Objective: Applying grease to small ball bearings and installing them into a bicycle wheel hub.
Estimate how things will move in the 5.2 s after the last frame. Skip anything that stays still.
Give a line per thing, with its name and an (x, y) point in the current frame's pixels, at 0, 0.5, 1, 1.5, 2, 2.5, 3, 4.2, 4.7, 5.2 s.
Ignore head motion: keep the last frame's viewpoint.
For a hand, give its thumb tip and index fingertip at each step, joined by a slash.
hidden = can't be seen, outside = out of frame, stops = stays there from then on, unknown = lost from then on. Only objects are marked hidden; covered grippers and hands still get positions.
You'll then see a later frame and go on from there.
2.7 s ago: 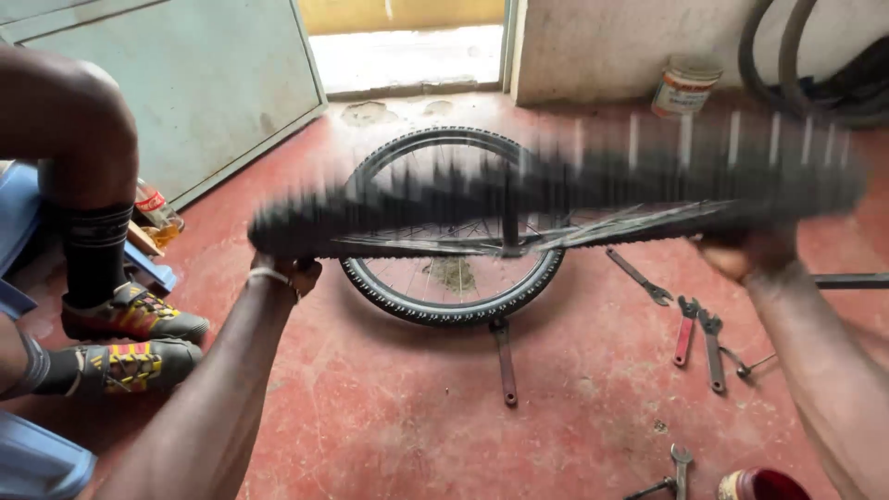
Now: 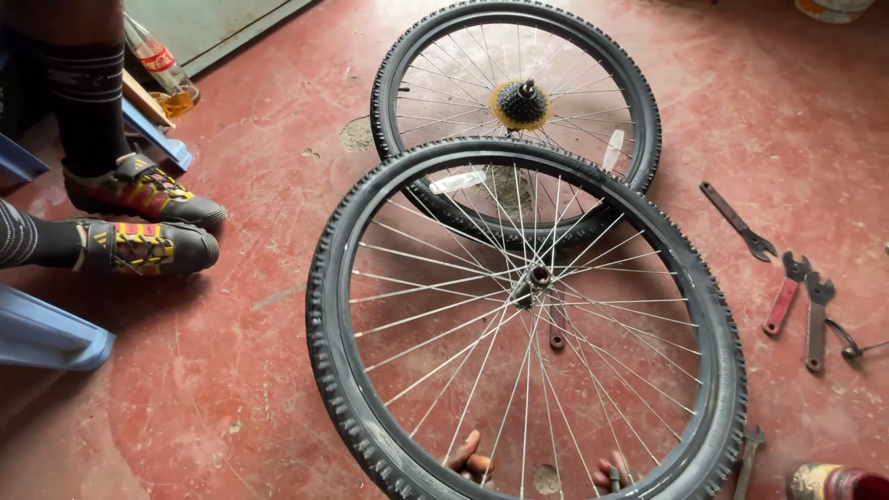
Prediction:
jar of red grease: (840, 483) (840, 483) outside (787, 420) (688, 404) (663, 381) (671, 377) (667, 373) (674, 377) (678, 378)
ball bearings and cone nut: hidden hidden hidden (464, 371) (486, 394) (498, 405) (499, 409) (498, 416) (495, 431) (492, 432)

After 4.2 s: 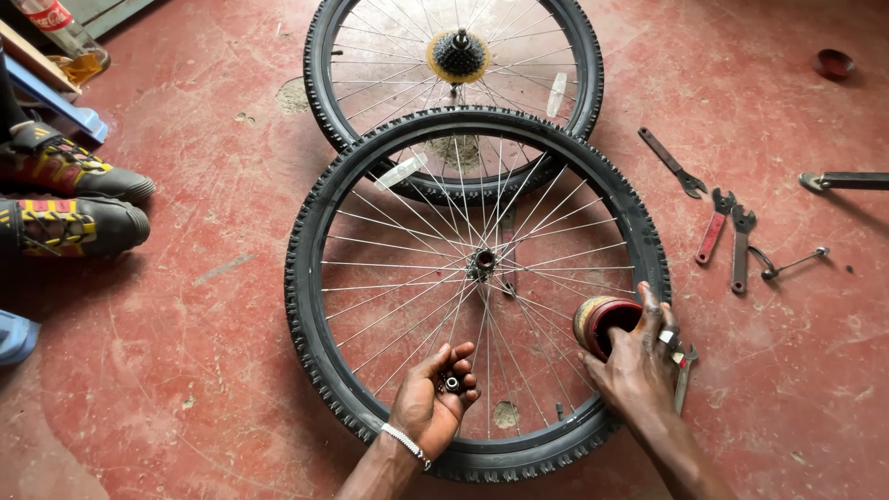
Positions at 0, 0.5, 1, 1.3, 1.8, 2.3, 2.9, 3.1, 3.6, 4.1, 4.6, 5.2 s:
ball bearings and cone nut: (450, 382) (448, 397) (446, 398) (444, 400) (447, 402) (444, 402) (446, 400) (446, 401) (445, 402) (449, 405) stops
left hand: (442, 347)/(466, 347) (440, 362)/(465, 361) (439, 363)/(463, 362) (438, 366)/(460, 364) (438, 367)/(462, 365) stops
right hand: (582, 357)/(612, 359) (590, 360)/(612, 351) (596, 372)/(602, 362) (595, 370)/(604, 352) (596, 375)/(595, 371) (608, 372)/(606, 351) (593, 360)/(600, 348) (592, 369)/(600, 350) (589, 364)/(599, 355) (588, 358)/(606, 336) (598, 366)/(605, 350) (605, 360)/(616, 359)

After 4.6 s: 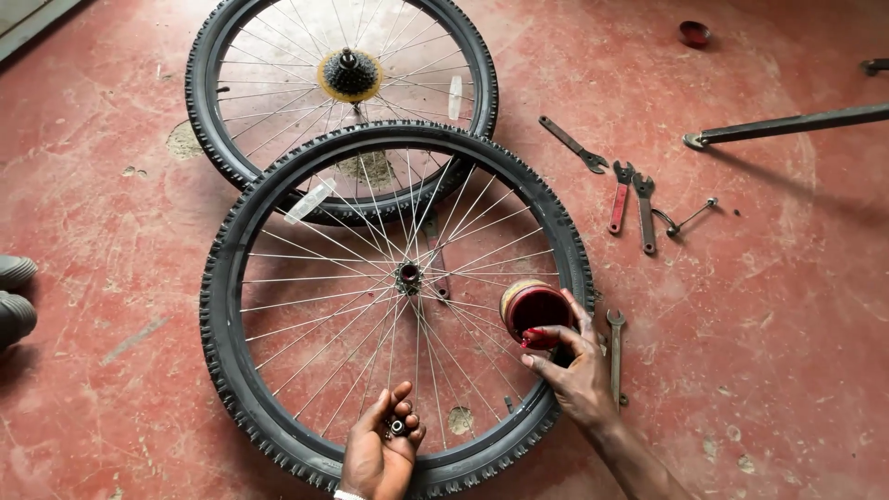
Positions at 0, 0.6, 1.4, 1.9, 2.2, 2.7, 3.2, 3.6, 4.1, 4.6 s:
ball bearings and cone nut: (396, 426) (396, 427) (400, 446) (401, 443) (402, 443) (370, 406) (329, 387) (361, 402) (370, 414) (360, 432)
left hand: (381, 395)/(405, 386) (381, 395)/(405, 387) (386, 410)/(413, 404) (387, 409)/(414, 401) (389, 409)/(416, 401) (346, 375)/(379, 361) (329, 379)/(342, 305) (296, 351)/(389, 321) (314, 355)/(394, 328) (315, 383)/(379, 355)
right hand: (522, 361)/(527, 344) (523, 356)/(533, 352) (399, 287)/(397, 276) (396, 291)/(398, 279) (402, 303)/(403, 279) (396, 310)/(397, 295) (439, 380)/(439, 333) (404, 405)/(373, 370) (415, 382)/(407, 366) (401, 317)/(405, 279)

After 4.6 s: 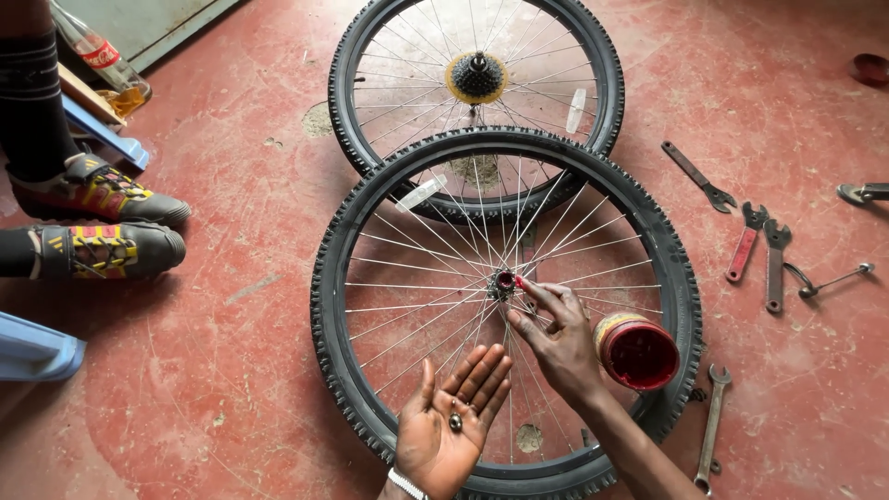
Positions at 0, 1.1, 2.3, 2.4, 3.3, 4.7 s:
ball bearings and cone nut: (456, 419) (482, 453) (488, 469) (486, 466) (452, 367) (473, 388)
left hand: (421, 362)/(483, 349) (459, 398)/(516, 393) (471, 410)/(526, 408) (468, 409)/(522, 406) (467, 348)/(489, 298) (479, 360)/(515, 303)
right hand: (510, 317)/(517, 281) (508, 307)/(507, 278) (513, 309)/(514, 277) (509, 307)/(511, 276) (546, 346)/(561, 304) (571, 373)/(575, 340)

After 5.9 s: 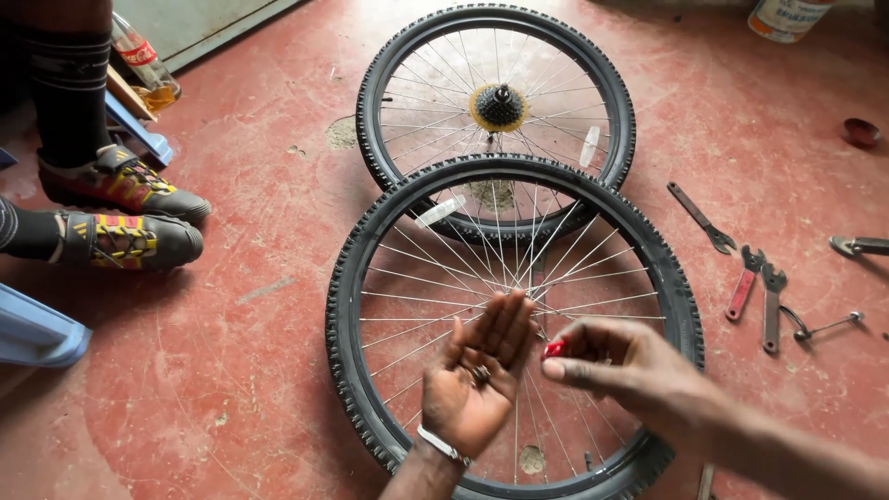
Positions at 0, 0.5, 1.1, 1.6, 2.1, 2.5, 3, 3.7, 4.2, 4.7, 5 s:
ball bearings and cone nut: (479, 375) (444, 344) (446, 353) (450, 357) (453, 381) (444, 351) (459, 337) (461, 323) (460, 328) (474, 320) hidden
quick-release skewer: (824, 328) (824, 328) (824, 328) (824, 328) (824, 328) (824, 328) (824, 328) (824, 328) (807, 322) (782, 273) (641, 220)
silver skewer nut: (854, 317) (854, 317) (854, 317) (854, 317) (854, 317) (854, 317) (854, 317) (854, 317) (748, 249) (668, 198) (629, 173)
left hand: (452, 316)/(493, 296) (415, 293)/(447, 268) (418, 304)/(452, 278) (431, 308)/(456, 283) (439, 334)/(465, 310) (422, 307)/(451, 279) (442, 281)/(477, 277) (438, 272)/(461, 270) (446, 279)/(473, 276) (465, 274)/(477, 282) (487, 258)/(509, 266)
right hand: (548, 377)/(548, 369) (528, 309)/(517, 284) (524, 308)/(518, 291) (533, 303)/(529, 291) (527, 289)/(525, 293) (476, 336)/(483, 292) (449, 402)/(471, 325) (648, 275)/(639, 276) (816, 301)/(845, 305) (812, 228)/(839, 197) (643, 220)/(648, 185)

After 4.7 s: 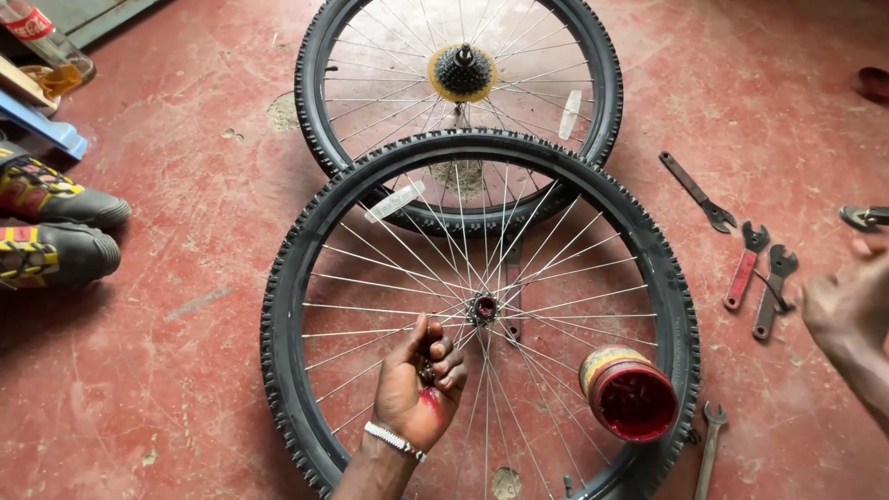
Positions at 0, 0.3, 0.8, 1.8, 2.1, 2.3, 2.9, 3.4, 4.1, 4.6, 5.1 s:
quick-release skewer: (785, 301) (620, 256) (515, 396) (512, 410) (516, 420) (518, 406) (517, 409) (518, 384) (503, 362) (496, 388) (526, 295)
silver skewer nut: (653, 224) (606, 196) (498, 372) (492, 397) (491, 405) (495, 388) (496, 386) (493, 367) (446, 380) (412, 389) (445, 408)
left hand: (417, 317)/(430, 328) (439, 301)/(465, 312) (482, 364)/(513, 358) (492, 402)/(509, 394) (470, 383)/(497, 379) (461, 389)/(500, 389) (490, 393)/(512, 381) (478, 381)/(493, 381) (468, 376)/(493, 366) (436, 360)/(449, 374) (466, 380)/(486, 393)
right hand: (822, 254)/(856, 219) (622, 259)/(629, 213) (527, 395)/(535, 381) (514, 409)/(519, 378) (510, 423)/(524, 385) (514, 413)/(529, 375) (515, 414)/(530, 376) (512, 397)/(526, 356) (498, 371)/(495, 336) (528, 395)/(511, 394) (544, 294)/(548, 299)

